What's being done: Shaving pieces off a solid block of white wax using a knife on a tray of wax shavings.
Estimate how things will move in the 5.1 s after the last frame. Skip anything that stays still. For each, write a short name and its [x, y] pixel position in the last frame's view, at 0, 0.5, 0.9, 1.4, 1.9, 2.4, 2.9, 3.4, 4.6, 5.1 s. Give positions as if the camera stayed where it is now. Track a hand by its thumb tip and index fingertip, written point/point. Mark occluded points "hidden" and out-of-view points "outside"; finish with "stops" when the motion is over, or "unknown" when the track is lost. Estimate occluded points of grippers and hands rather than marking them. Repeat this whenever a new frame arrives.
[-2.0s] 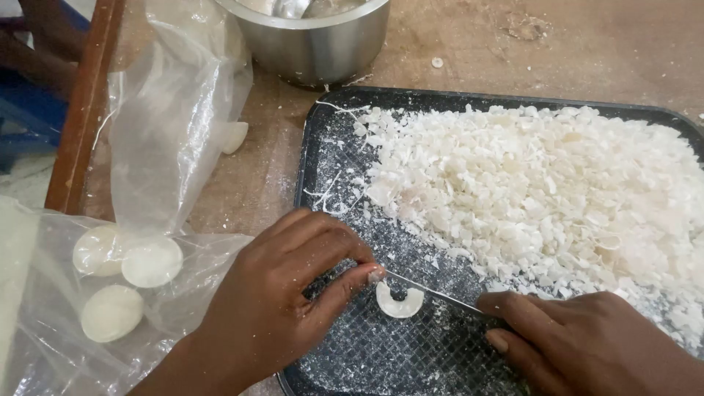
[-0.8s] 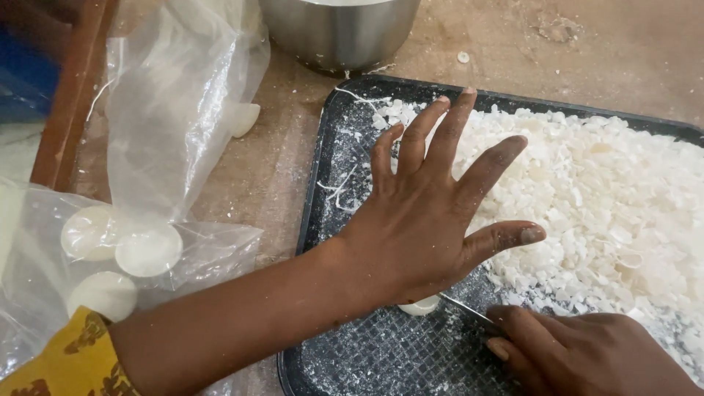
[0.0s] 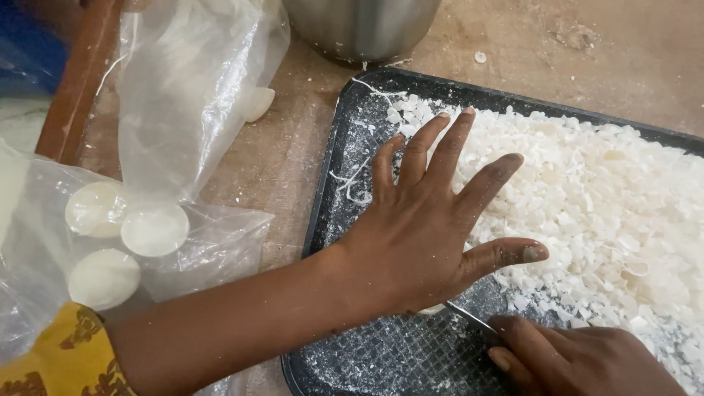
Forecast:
small metal knife: [477, 320] [476, 320] [481, 310] [497, 298] [487, 302] [494, 310] [452, 301] [439, 290] [468, 317] [429, 329]
curved white wax piece: [430, 310] [430, 310] [430, 310] [430, 310] [409, 293] [435, 307] [440, 306] [438, 306] [444, 303] [412, 264]
left hand: [527, 261]/[508, 157] [517, 263]/[513, 159] [527, 249]/[529, 136] [423, 330]/[431, 243] [421, 318]/[423, 286] [420, 325]/[437, 307] [415, 322]/[437, 303] [411, 318]/[431, 303] [422, 315]/[440, 294] [410, 288]/[425, 258]
right hand: [507, 367]/[513, 347] [510, 366]/[512, 340] [509, 350]/[507, 326] [532, 340]/[522, 306] [533, 326]/[515, 301] [537, 363]/[503, 283] [517, 372]/[480, 306] [497, 378]/[469, 300] [512, 385]/[479, 308] outside/[457, 340]

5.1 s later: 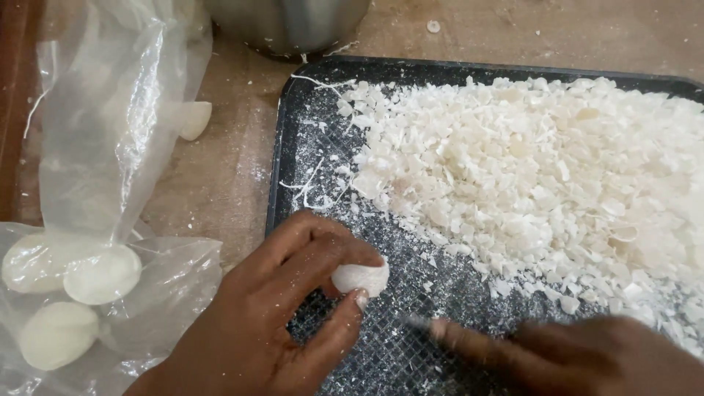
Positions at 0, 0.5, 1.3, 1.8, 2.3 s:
small metal knife: [420, 323] [431, 300] [403, 327] [390, 331] [385, 332]
curved white wax piece: [362, 277] [400, 303] [401, 309] [399, 317] [398, 318]
left hand: [362, 303]/[378, 267] [395, 328]/[414, 301] [393, 328]/[405, 294] [387, 334]/[397, 309] [389, 329]/[396, 309]
right hand: outside/[449, 331] [505, 390]/[459, 305] outside/[422, 337] outside/[419, 362] outside/[412, 369]

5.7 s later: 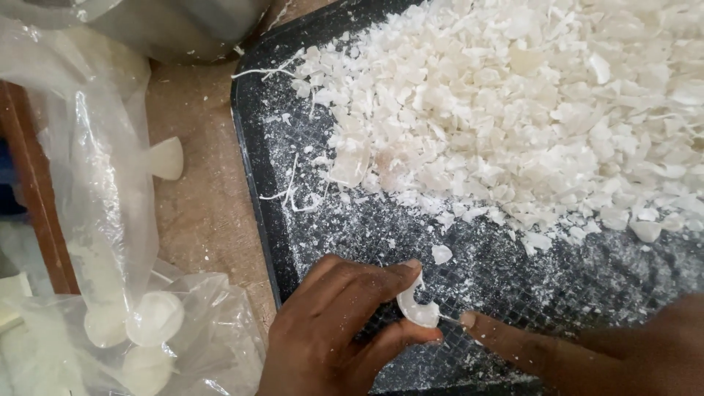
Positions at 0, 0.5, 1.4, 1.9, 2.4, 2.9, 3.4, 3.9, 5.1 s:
small metal knife: hidden [449, 312] [509, 240] [522, 243] [542, 270] [540, 276] [493, 272] [497, 265] [528, 309]
curved white wax piece: [415, 307] [419, 309] [412, 296] [401, 280] [420, 285] [422, 288] [419, 298] [425, 302] [414, 290]
left hand: [434, 335]/[413, 273] [436, 336]/[423, 280] [425, 315]/[417, 262] [397, 294]/[400, 254] [408, 304]/[414, 262] [429, 324]/[418, 276] [410, 315]/[419, 270] [416, 331]/[443, 274] [411, 307]/[408, 276]

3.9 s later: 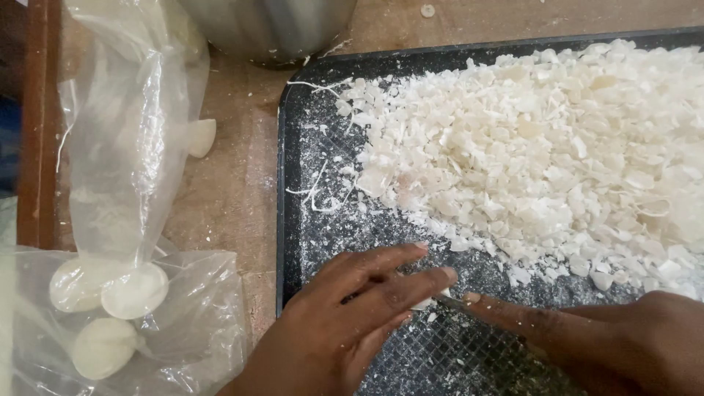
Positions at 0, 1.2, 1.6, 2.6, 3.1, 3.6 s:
small metal knife: [458, 305] [487, 336] [483, 342] hidden hidden [429, 327]
curved white wax piece: [424, 301] [403, 302] [404, 305] [404, 302] stops
left hand: [410, 328]/[444, 278] [397, 317]/[400, 289] [402, 325]/[402, 282] [406, 315]/[395, 278] [404, 311]/[395, 275] [406, 310]/[399, 275]
right hand: [545, 345]/[503, 326] [536, 360]/[475, 317] [539, 365]/[480, 322] unknown

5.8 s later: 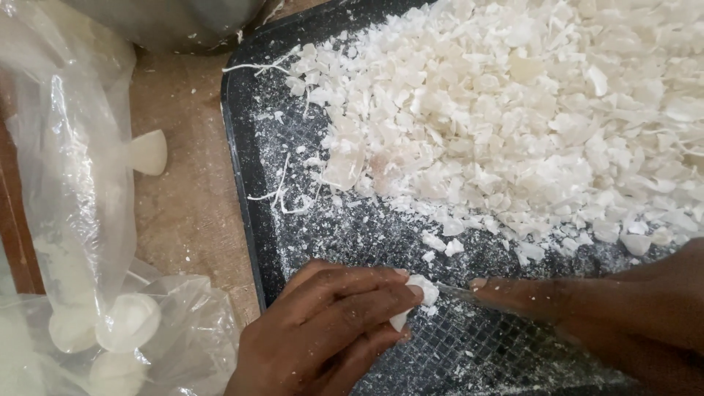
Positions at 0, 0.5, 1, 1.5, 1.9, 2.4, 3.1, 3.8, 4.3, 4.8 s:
small metal knife: hidden hidden hidden [452, 295] [446, 293] [404, 265] [495, 308] [498, 308] [489, 304] [482, 301]
curved white wax piece: [412, 300] [394, 291] [408, 310] [420, 310] [419, 315] [426, 315] [408, 301] [415, 291] stops
left hand: [405, 332]/[413, 299] [398, 329]/[395, 313] [420, 338]/[404, 295] [425, 334]/[411, 301] [427, 335]/[410, 306] [427, 334]/[412, 300] [426, 333]/[403, 286] [410, 325]/[408, 277] [413, 328]/[412, 283] [412, 328]/[410, 284]

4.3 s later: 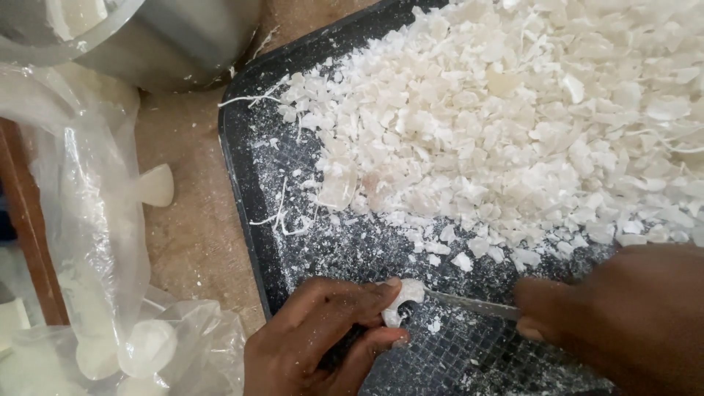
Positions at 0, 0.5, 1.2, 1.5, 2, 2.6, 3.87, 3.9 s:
small metal knife: [484, 307] [474, 304] [485, 236] [499, 354] [482, 312] [480, 305] [491, 277] [490, 278]
curved white wax piece: [400, 299] [397, 298] [386, 291] [378, 277] [396, 292] [375, 281] [395, 302] [395, 304]
left hand: [400, 334]/[396, 290] [399, 334]/[395, 291] [374, 309]/[374, 265] [369, 298]/[363, 255] [380, 305]/[379, 275] [362, 298]/[357, 264] [392, 325]/[391, 275] [394, 327]/[391, 274]
right hand: [523, 343]/[554, 339] [502, 337]/[544, 352] [529, 279]/[562, 274] [545, 373]/[553, 344] [526, 339]/[550, 328] [545, 342]/[559, 306] [580, 345]/[526, 257] [578, 340]/[524, 259]

